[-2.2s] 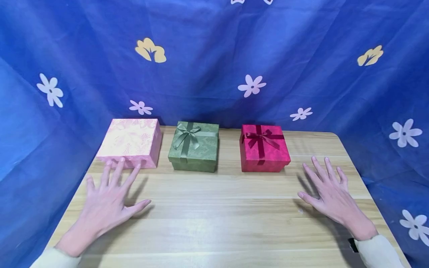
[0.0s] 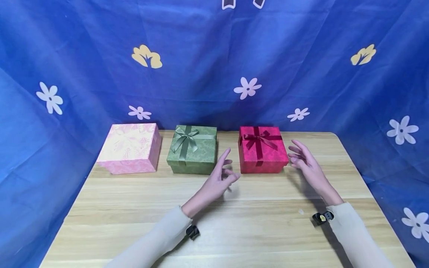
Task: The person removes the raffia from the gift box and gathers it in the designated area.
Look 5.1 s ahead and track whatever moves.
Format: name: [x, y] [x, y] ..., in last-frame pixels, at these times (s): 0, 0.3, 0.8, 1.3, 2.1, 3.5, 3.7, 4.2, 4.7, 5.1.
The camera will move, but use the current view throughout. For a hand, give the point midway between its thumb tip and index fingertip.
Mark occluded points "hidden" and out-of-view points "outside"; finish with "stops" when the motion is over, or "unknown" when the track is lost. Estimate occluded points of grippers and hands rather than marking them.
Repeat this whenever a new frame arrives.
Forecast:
red gift box lid with bow: [263, 145] [263, 145] [264, 146] [264, 145] [265, 143] [269, 152] [269, 154] [268, 157] [271, 162] [278, 177]
left hand: [223, 161] [229, 147] [231, 138] [232, 138] [233, 136] [235, 152] [236, 154] [233, 158] [233, 161] [235, 172]
right hand: [283, 148] [279, 146] [274, 142] [272, 142] [274, 140] [280, 153] [281, 157] [282, 159] [285, 165] [294, 180]

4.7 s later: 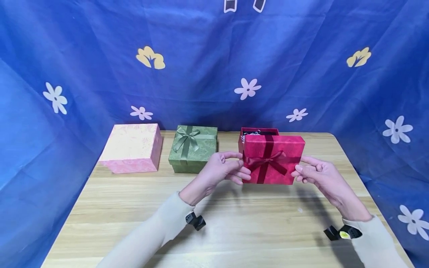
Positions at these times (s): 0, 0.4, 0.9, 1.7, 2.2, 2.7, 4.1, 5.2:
red gift box lid with bow: [271, 160] [278, 174] [274, 191] [265, 192] stops
left hand: [233, 160] [236, 169] [238, 188] [237, 198] [238, 200] [237, 197] [237, 143] [241, 142]
right hand: [284, 164] [294, 177] [290, 186] [278, 195] [276, 196] [274, 193] [249, 135] [236, 143]

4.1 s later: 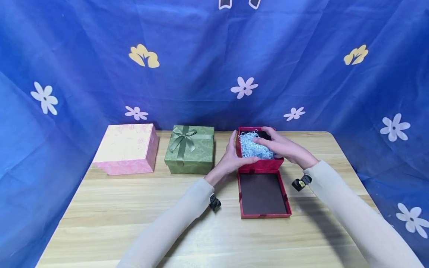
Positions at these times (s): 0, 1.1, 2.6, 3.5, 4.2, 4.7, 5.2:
light blue raffia bunch: [255, 147] [249, 143] [284, 122] hidden [293, 136] stops
right hand: [247, 134] [233, 143] [271, 115] unknown

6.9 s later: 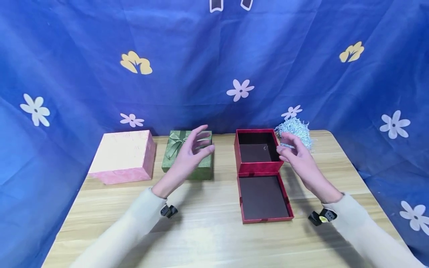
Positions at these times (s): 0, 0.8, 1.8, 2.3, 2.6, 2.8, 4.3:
left hand: [199, 136] [156, 137] [156, 142] [156, 141] [155, 138] [152, 137] [146, 155]
right hand: [270, 141] [213, 146] [197, 144] [198, 142] [197, 140] [197, 138] [203, 153]

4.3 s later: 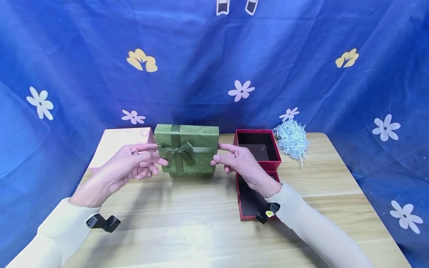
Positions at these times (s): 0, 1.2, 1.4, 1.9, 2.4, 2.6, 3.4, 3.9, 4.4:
green gift box lid with bow: [187, 150] [188, 194] [187, 195] [188, 198] stops
left hand: [148, 152] [150, 192] [150, 195] [152, 201] [152, 198] [150, 192] [154, 165] [157, 151] [164, 145]
right hand: [204, 151] [200, 195] [198, 199] [198, 201] [198, 196] [201, 184] [193, 143] [181, 136] [176, 142]

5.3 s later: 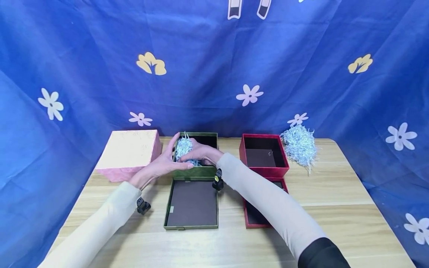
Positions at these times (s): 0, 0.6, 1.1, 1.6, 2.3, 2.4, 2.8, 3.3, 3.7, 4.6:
light blue raffia bunch: [186, 150] [188, 150] [190, 147] [198, 139] [225, 129] [230, 129] [252, 126] [279, 126] [300, 131] [314, 155]
right hand: [171, 152] [173, 150] [178, 143] [185, 132] [212, 120] [217, 119] [240, 116] [274, 117] [290, 122] [301, 150]

